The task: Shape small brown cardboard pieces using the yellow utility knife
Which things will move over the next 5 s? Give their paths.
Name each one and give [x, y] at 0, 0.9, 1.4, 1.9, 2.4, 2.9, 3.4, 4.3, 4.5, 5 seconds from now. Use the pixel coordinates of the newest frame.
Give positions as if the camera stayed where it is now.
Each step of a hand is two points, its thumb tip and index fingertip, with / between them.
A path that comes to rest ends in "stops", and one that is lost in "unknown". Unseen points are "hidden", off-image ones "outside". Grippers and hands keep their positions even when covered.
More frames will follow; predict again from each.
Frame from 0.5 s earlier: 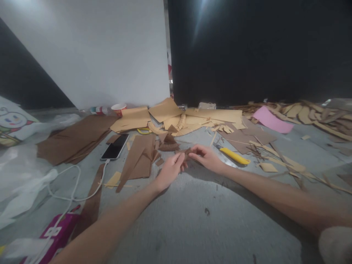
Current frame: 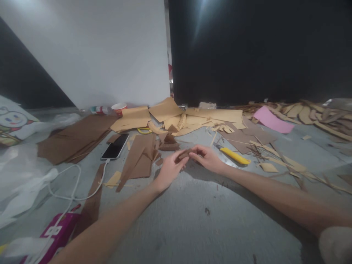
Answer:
small brown cardboard piece: [184, 155] [184, 154] [184, 155] [184, 155] [185, 155] [185, 155] [188, 154] [186, 154] [186, 152] [179, 147]
left hand: [189, 157]/[188, 151] [189, 156]/[188, 159] [189, 156]/[188, 163] [189, 156]/[187, 163] [190, 158]/[187, 164] [190, 159]/[185, 166] [188, 158]/[185, 165] [188, 159]/[184, 164] [186, 157]/[182, 163] [180, 153]/[177, 160]
right hand: [189, 154]/[191, 156] [190, 154]/[191, 155] [189, 154]/[190, 155] [189, 154]/[189, 151] [189, 154]/[191, 159] [188, 155]/[193, 161] [187, 157]/[192, 164] [188, 154]/[193, 161] [192, 146]/[193, 159] [189, 158]/[186, 159]

